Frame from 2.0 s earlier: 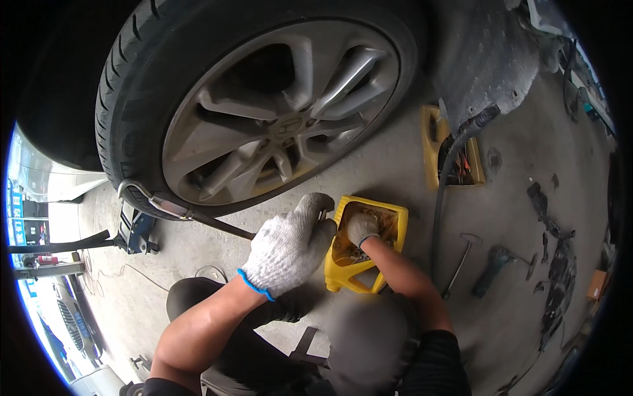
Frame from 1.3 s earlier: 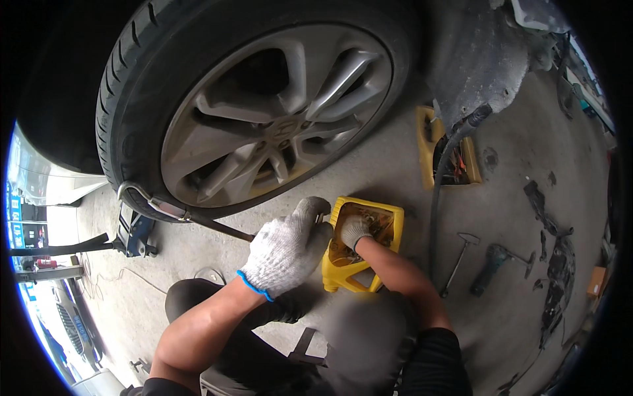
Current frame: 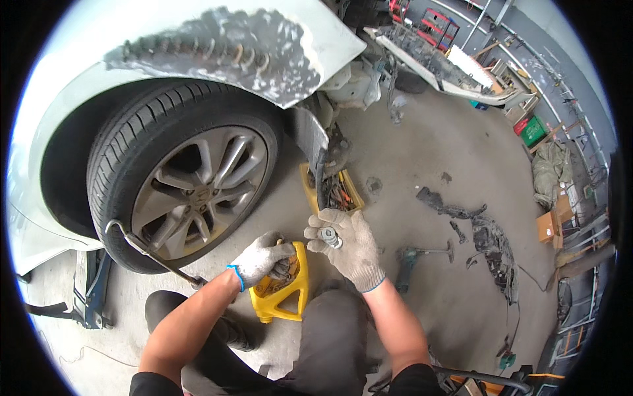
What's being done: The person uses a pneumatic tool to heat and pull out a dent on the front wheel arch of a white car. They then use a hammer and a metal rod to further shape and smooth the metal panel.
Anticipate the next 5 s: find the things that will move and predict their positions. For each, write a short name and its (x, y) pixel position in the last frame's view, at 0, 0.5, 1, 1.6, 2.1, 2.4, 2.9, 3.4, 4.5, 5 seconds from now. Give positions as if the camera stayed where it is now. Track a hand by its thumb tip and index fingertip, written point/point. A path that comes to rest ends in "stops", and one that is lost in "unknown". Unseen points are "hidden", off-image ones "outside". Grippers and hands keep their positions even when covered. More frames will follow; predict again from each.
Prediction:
spot welding gun with brass tip: hidden hidden hidden hidden (346, 357) (353, 363) (435, 273) (534, 239) (351, 230) (342, 197)
handful of metal washers: (329, 237) hidden hidden hidden (240, 221) (270, 224) (260, 217) (259, 211) (228, 169) hidden
left hand: (291, 248)/(291, 249) (271, 213)/(280, 217) (267, 219)/(285, 220) (261, 220)/(271, 226) (236, 198)/(245, 208) (267, 207)/(277, 207) (249, 190)/(258, 192) (242, 186)/(253, 186) (202, 141)/(215, 139) (203, 137)/(229, 128)
right hand: (360, 212)/(324, 214) (306, 220)/(298, 215) (262, 231)/(253, 208) (295, 220)/(306, 174) (342, 358)/(352, 361) (343, 379)/(349, 373) (419, 294)/(434, 290) (509, 236)/(526, 238) (337, 265)/(355, 242) (335, 220)/(348, 195)

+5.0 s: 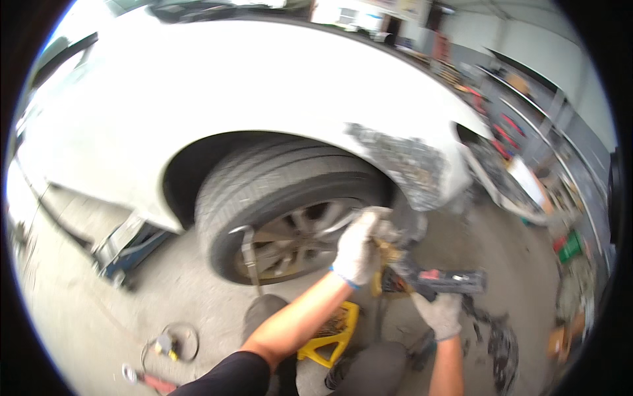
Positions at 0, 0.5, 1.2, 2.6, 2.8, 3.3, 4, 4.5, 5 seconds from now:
spot welding gun with brass tip: (427, 278) (419, 273) (403, 282) (444, 279) (456, 271) (454, 261) stops
left hand: (375, 212)/(387, 212) (353, 210)/(365, 212) (341, 213)/(353, 219) (432, 210)/(425, 215) (438, 197)/(433, 204) (434, 190)/(429, 197) (434, 190)/(429, 205) (438, 191)/(433, 202) (437, 193)/(435, 205)
right hand: (417, 292)/(431, 278) (403, 290)/(425, 265) (390, 295)/(400, 285) (429, 286)/(444, 272) (442, 282)/(454, 259) (440, 271)/(452, 245) (440, 275)/(455, 240) (439, 272)/(454, 241) (436, 274)/(447, 248)

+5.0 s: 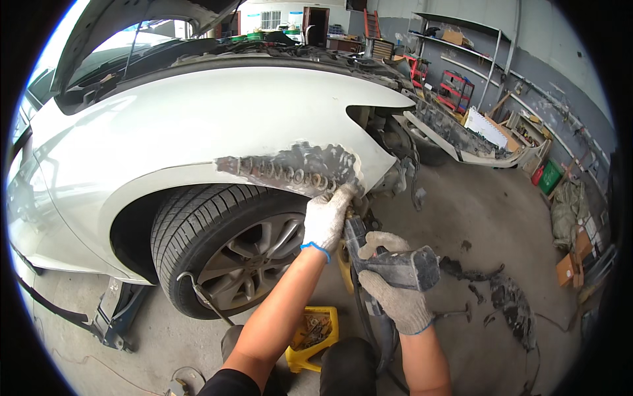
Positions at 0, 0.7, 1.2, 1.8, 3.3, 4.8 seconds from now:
spot welding gun with brass tip: (381, 260) (371, 284) (393, 287) (388, 256) (389, 251) (350, 249)
black ground cable with clamp: hidden (402, 252) hidden hidden hidden (369, 258)
left hand: (349, 186)/(354, 197) (337, 208)/(342, 224) (357, 204)/(358, 218) (345, 188)/(349, 203) (340, 197)/(343, 211) (369, 257)/(357, 254)
right hand: (364, 276)/(368, 246) (361, 298)/(372, 269) (374, 295)/(384, 273) (375, 275)/(380, 242) (382, 276)/(384, 238) (353, 260)/(357, 236)

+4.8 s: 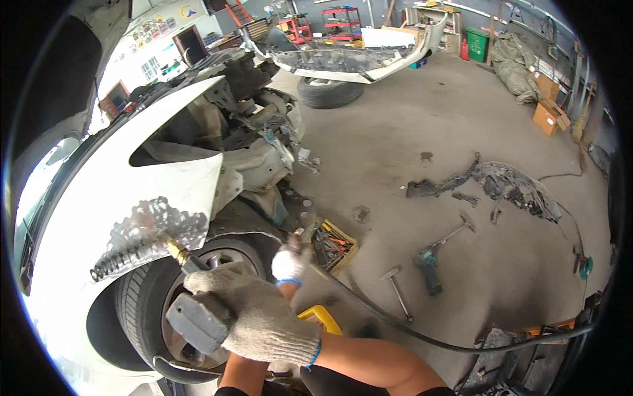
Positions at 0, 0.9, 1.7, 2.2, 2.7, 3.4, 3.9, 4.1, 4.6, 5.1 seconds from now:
spot welding gun with brass tip: (198, 297) (205, 290) (232, 287) (232, 297) (213, 295) (210, 291) (182, 294) (183, 291) (317, 319) (353, 316)
handful of metal washers: hidden hidden hidden hidden hidden hidden hidden hidden (241, 317) (256, 331)
black ground cable with clamp: (302, 252) (246, 214) (247, 211) (248, 208) (248, 209) (247, 216) (246, 222) stops
left hand: (310, 246)/(299, 248) (258, 208)/(250, 220) (264, 207)/(255, 218) (265, 208)/(258, 217) (268, 205)/(260, 218) (268, 212)/(256, 219) (165, 242)/(181, 231) (167, 240)/(180, 231) (213, 277)/(242, 272) (251, 321)/(254, 314)
right hand: (209, 305)/(200, 279) (208, 310)/(200, 278) (230, 318)/(220, 294) (221, 322)/(222, 303) (207, 321)/(201, 296) (210, 319)/(196, 287) (183, 315)/(181, 282) (189, 312)/(188, 280) (315, 344)/(302, 323) (346, 341)/(343, 314)

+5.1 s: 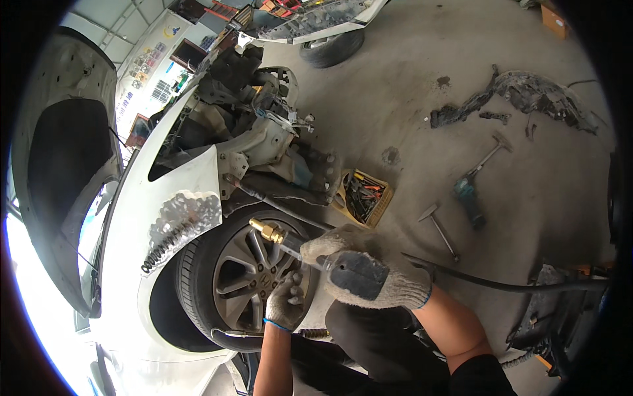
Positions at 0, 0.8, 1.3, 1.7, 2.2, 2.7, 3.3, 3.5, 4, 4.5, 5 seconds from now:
spot welding gun with brass tip: (326, 259) (323, 268) (316, 276) (308, 279) (306, 280) (296, 279) (280, 269) (265, 250) (248, 239) stops
handful of metal washers: (295, 291) (278, 275) (266, 263) (262, 262) hidden hidden hidden hidden (208, 218) (212, 215) (220, 234)
left hand: (289, 282)/(291, 275) (286, 273)/(293, 269) (257, 254)/(264, 242) (248, 247)/(251, 237) (246, 246)/(255, 242) (241, 247)/(256, 240) (231, 225)/(245, 224) (216, 213)/(226, 213) (208, 205)/(224, 205) (210, 205)/(224, 201) (210, 208)/(228, 205)
right hand: (325, 286)/(311, 257) (326, 287)/(309, 265) (320, 293)/(303, 275) (317, 298)/(299, 279) (315, 298)/(298, 283) (302, 301)/(284, 272) (282, 288)/(263, 257) (266, 269)/(246, 252) (252, 257)/(234, 237) (253, 262)/(228, 231) (260, 264)/(231, 233)

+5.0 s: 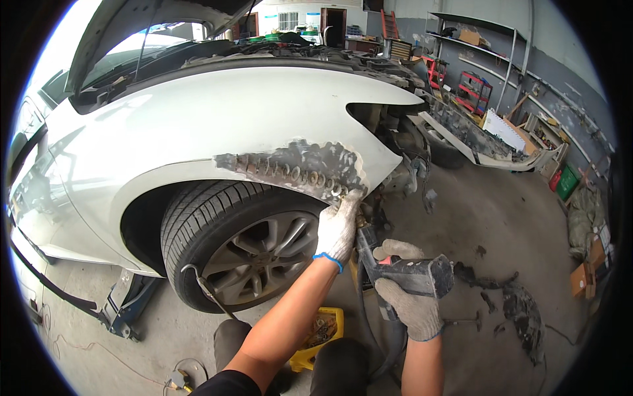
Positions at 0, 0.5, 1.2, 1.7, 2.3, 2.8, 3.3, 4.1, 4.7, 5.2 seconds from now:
spot welding gun with brass tip: (398, 269) (406, 312) (405, 317) (400, 304) (387, 266) (386, 266) (390, 264) (394, 262) (414, 291) (401, 301)
handful of metal washers: (338, 218) (337, 248) (337, 240) hidden hidden hidden hidden hidden hidden hidden
left hand: (358, 193)/(365, 206) (334, 233)/(343, 213) (338, 231)/(345, 216) (352, 223)/(365, 230) (360, 193)/(366, 201) (364, 195)/(373, 200) (363, 194)/(373, 199) (364, 194)/(375, 200) (331, 267)/(332, 271) (313, 274)/(317, 266)
right hand: (384, 287)/(391, 247) (396, 331)/(401, 305) (396, 336)/(402, 308) (388, 320)/(392, 297) (375, 280)/(377, 254) (374, 281)/(374, 257) (377, 280)/(376, 256) (379, 282)/(379, 257) (401, 311)/(407, 289) (391, 316)/(398, 297)

